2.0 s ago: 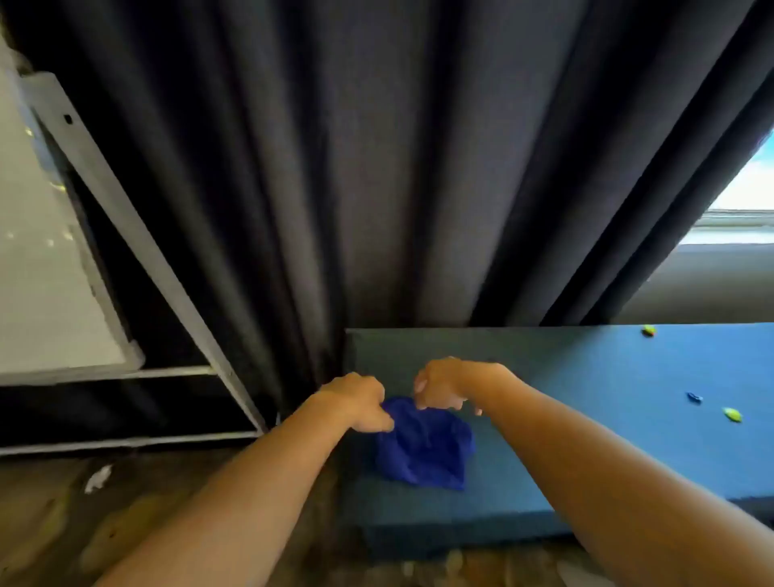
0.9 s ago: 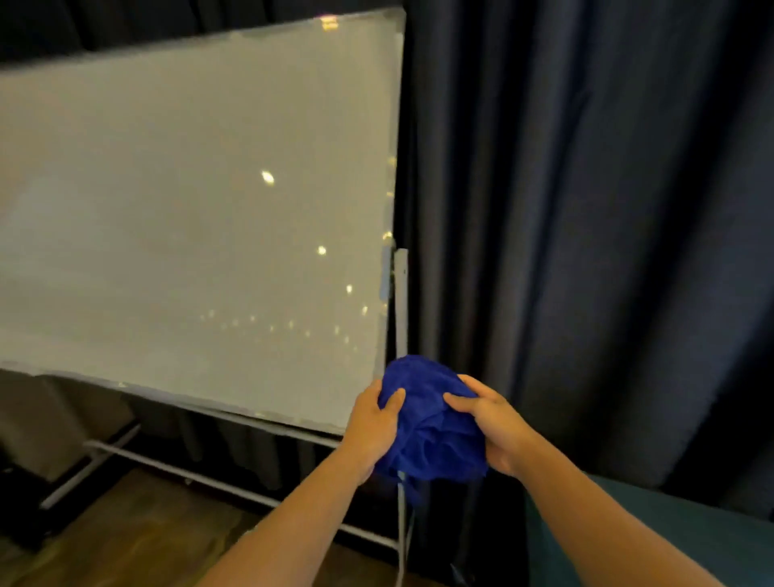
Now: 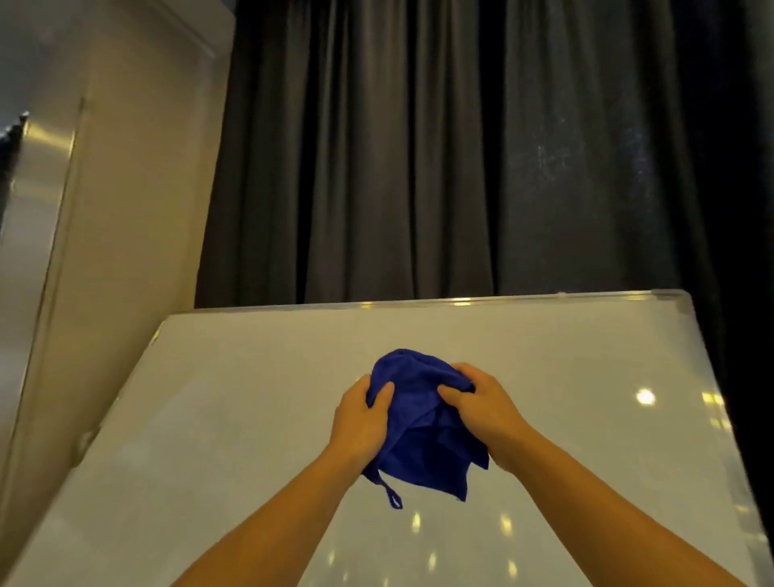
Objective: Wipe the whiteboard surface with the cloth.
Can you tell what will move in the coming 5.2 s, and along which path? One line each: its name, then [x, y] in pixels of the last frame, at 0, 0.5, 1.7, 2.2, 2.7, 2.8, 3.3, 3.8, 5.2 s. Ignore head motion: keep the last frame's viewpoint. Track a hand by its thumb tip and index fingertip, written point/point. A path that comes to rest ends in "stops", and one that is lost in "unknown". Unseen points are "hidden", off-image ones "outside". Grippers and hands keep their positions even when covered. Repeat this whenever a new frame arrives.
blue cloth: [423, 421] [315, 343] [313, 330] [337, 328] [366, 331] [392, 332] [382, 329] [375, 327] [619, 325]
left hand: [389, 380]/[397, 379] [310, 313]/[319, 315] [315, 298]/[316, 312] [315, 298]/[313, 315] [319, 309]/[320, 313] [320, 309]/[322, 312] [325, 318]/[328, 303] [345, 323]/[347, 303] [544, 323]/[543, 295]
right hand: [443, 384]/[432, 376] [342, 316]/[333, 303] [312, 318]/[326, 299] [337, 318]/[354, 301] [362, 319]/[374, 299] [385, 314]/[403, 297] [376, 319]/[392, 301] [368, 331]/[377, 308] [612, 336]/[622, 306]

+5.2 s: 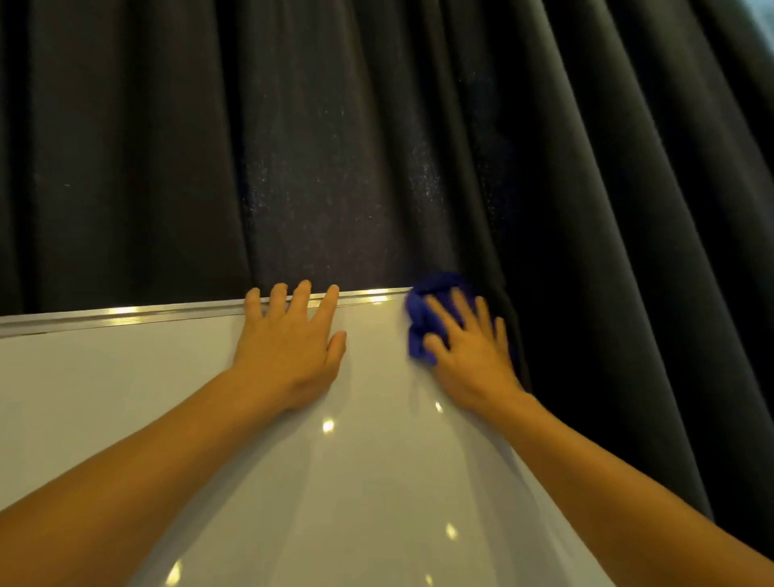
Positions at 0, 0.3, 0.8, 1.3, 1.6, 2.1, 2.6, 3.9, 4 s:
blue cloth: [440, 317] [461, 368] outside outside outside outside outside hidden hidden
left hand: [344, 327]/[334, 280] [424, 334]/[428, 303] [567, 486]/[543, 457] [597, 538]/[567, 511] [605, 536]/[571, 510] [626, 554]/[580, 524] outside outside outside
right hand: [427, 336]/[430, 294] [439, 385]/[444, 332] outside outside outside outside outside outside unknown

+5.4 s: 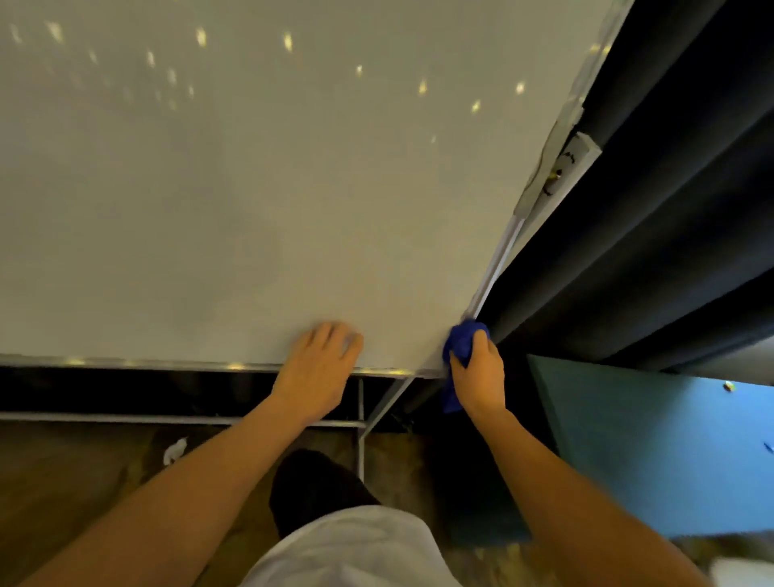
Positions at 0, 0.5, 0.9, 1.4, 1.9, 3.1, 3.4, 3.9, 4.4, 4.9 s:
blue cloth: [463, 356] [463, 361] [338, 353] [217, 364] [237, 370] outside outside outside outside outside
left hand: [330, 373]/[349, 341] [325, 349]/[355, 335] [347, 368]/[365, 338] [324, 376]/[339, 359] [315, 370]/[331, 354] [2, 388]/[64, 329] outside/[6, 335] outside outside outside
right hand: [455, 357]/[468, 348] [455, 368]/[461, 357] [361, 355]/[329, 356] [243, 366]/[210, 363] [265, 369]/[244, 358] outside outside outside outside outside

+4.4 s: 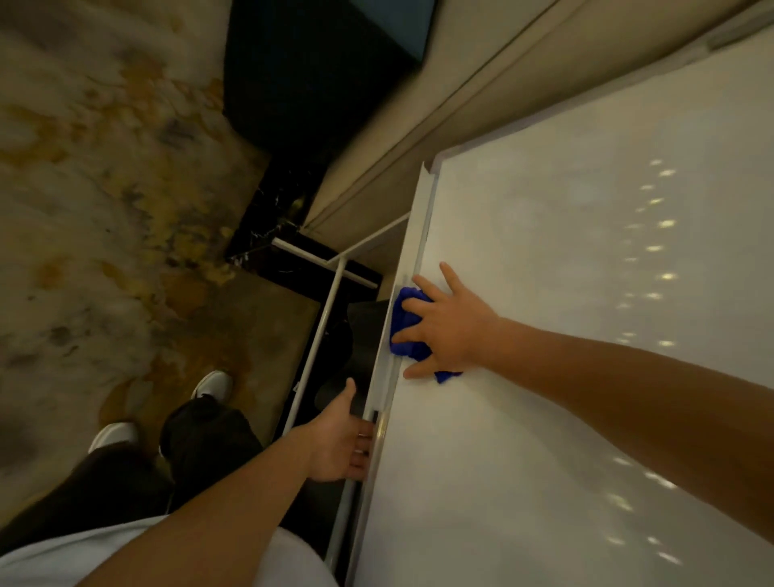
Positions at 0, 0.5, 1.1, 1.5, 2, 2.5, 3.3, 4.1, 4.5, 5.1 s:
blue cloth: [415, 329] [423, 298] [448, 164] [459, 146] [578, 113] [599, 120] outside outside hidden hidden
left hand: [356, 379]/[389, 441] [403, 237]/[442, 276] [413, 189]/[444, 232] [444, 137]/[454, 177] [578, 92]/[574, 128] [654, 13]/[632, 91] outside outside outside unknown
right hand: [403, 370]/[393, 334] [419, 331]/[408, 302] [437, 182]/[435, 154] [453, 157]/[453, 139] [545, 118]/[583, 93] [593, 95]/[623, 56] outside outside unknown

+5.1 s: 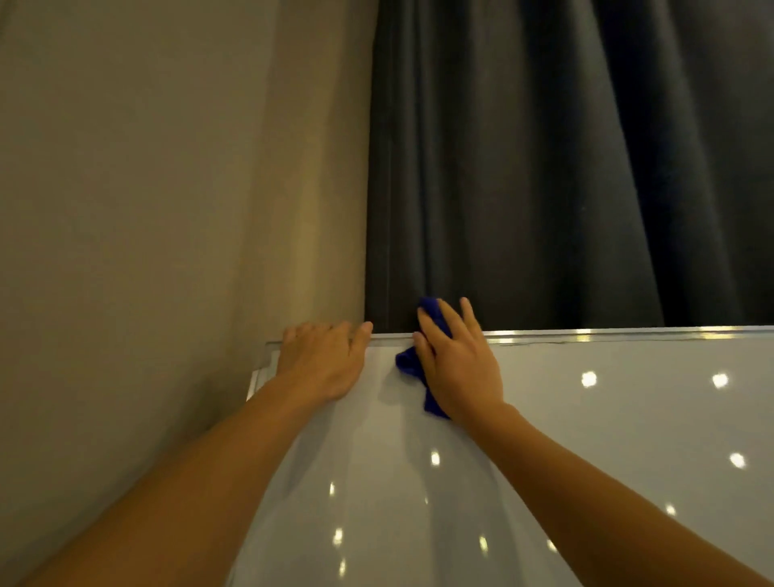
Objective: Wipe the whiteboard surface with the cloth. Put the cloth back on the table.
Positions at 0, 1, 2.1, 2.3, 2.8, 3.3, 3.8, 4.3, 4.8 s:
blue cloth: [429, 357] [721, 359] outside outside outside outside outside outside outside
left hand: [362, 322]/[344, 338] [716, 281]/[655, 311] outside outside outside outside outside outside outside
right hand: [413, 341]/[421, 313] [705, 378]/[690, 324] outside outside outside outside outside outside unknown

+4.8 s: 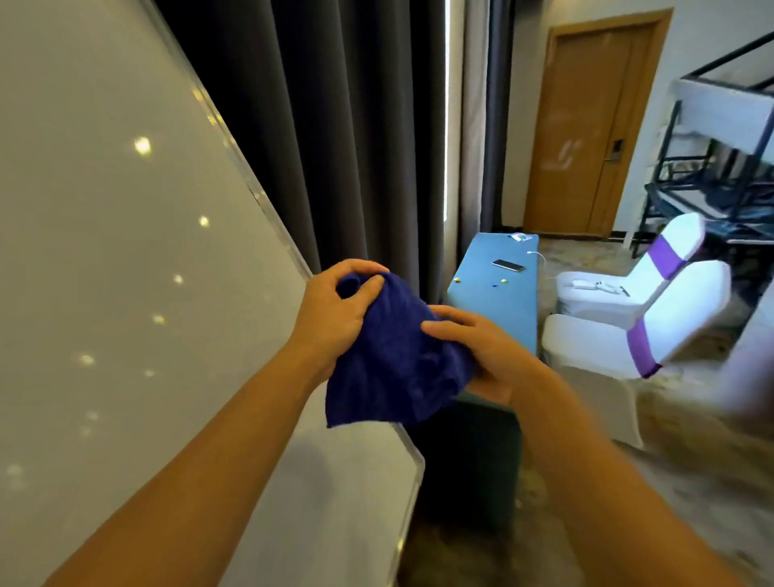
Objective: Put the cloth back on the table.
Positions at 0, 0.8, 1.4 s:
blue cloth: [393, 357] [582, 444] [584, 405]
left hand: [378, 275]/[389, 270] [499, 381]/[510, 383] [515, 384]/[527, 390]
right hand: [418, 327]/[409, 311] [635, 436]/[620, 421] [603, 374]/[584, 369]

